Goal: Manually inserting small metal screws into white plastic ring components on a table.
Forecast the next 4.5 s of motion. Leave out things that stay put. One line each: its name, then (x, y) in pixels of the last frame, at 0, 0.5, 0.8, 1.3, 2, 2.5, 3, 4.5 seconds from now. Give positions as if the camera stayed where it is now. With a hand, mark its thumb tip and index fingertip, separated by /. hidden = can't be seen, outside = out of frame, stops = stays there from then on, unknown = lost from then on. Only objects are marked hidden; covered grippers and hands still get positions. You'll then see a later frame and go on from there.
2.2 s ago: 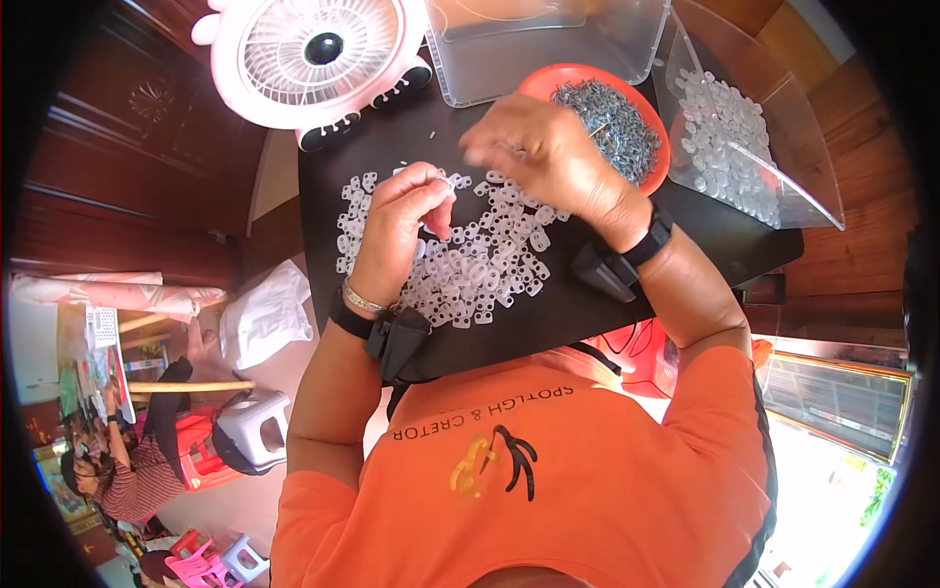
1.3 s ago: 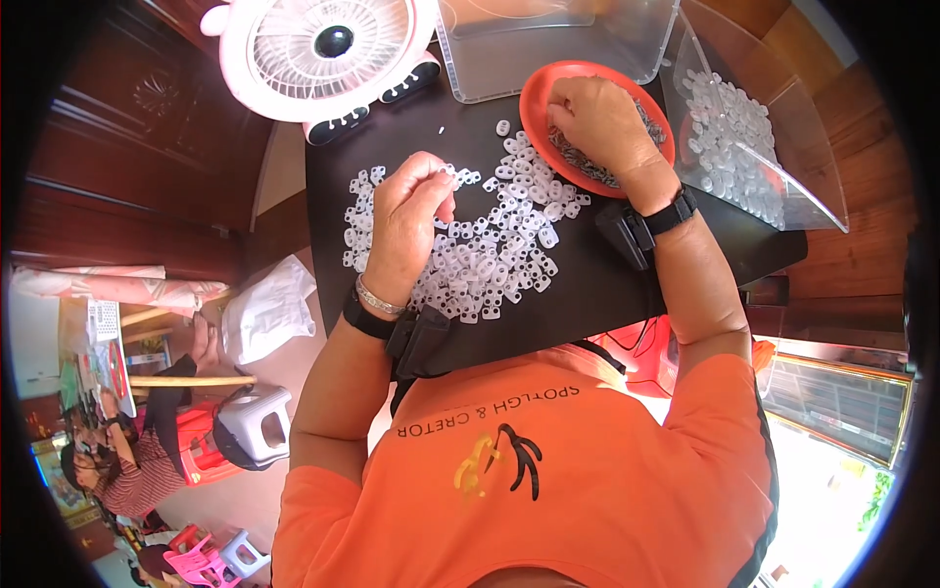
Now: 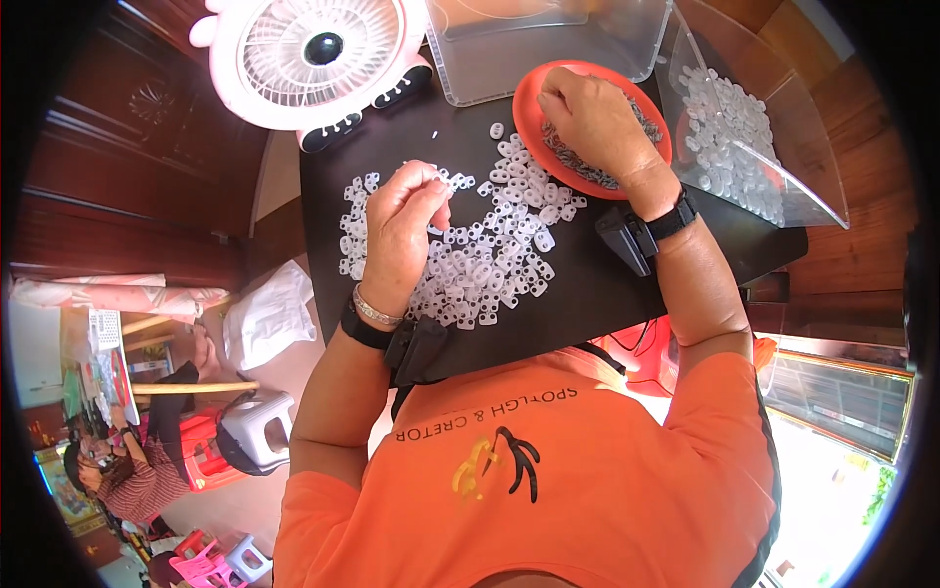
white plastic ring piece: (444, 176) (446, 177) (445, 177) (449, 179) (445, 179) (457, 180) (458, 181) (413, 163)
small metal screw: hidden hidden hidden hidden hidden (464, 173) (461, 173) (414, 154)
left hand: (442, 181)/(447, 197) (444, 183)/(451, 200) (444, 184)/(449, 202) (445, 184)/(450, 202) (442, 184)/(449, 201) (453, 186)/(457, 202) (455, 190)/(458, 202) (410, 164)/(423, 178)
right hand: (546, 97)/(556, 97) (548, 90)/(558, 91) (547, 95)/(555, 91) (553, 127)/(552, 121) (541, 97)/(546, 103) (472, 157)/(468, 164) (469, 171)/(467, 176) (514, 194)/(512, 186)

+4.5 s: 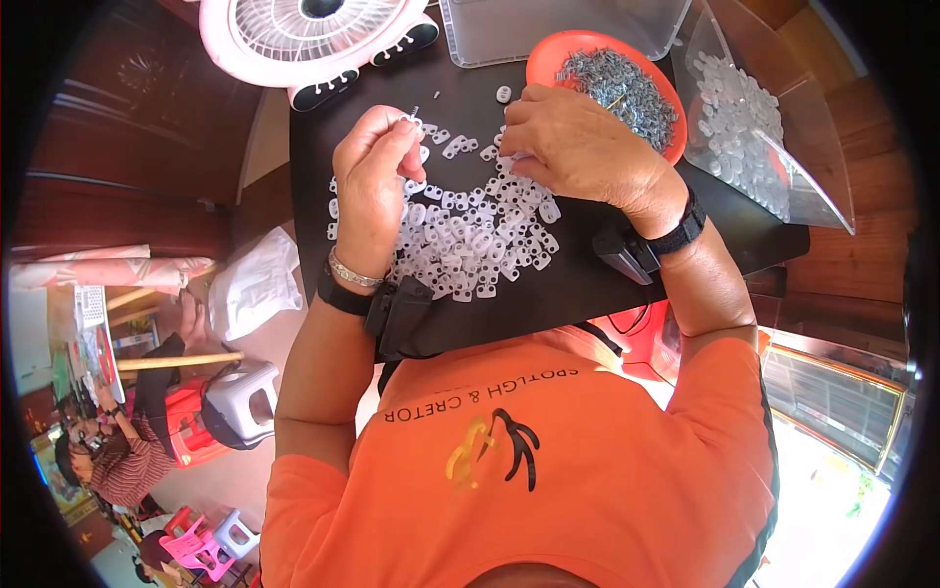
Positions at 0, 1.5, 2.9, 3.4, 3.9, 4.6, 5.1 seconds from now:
white plastic ring piece: (413, 122) (441, 134) (448, 135) stops
small metal screw: (414, 112) (445, 125) hidden hidden hidden hidden hidden
left hand: (409, 122)/(422, 138) (435, 139)/(444, 154) (440, 141)/(457, 156) (447, 146)/(449, 164) stops
right hand: (518, 161)/(516, 152) (479, 129)/(471, 117) (468, 133)/(455, 126) (480, 123)/(464, 112) (478, 122)/(466, 112) (477, 131)/(465, 115) (475, 131)/(465, 117)

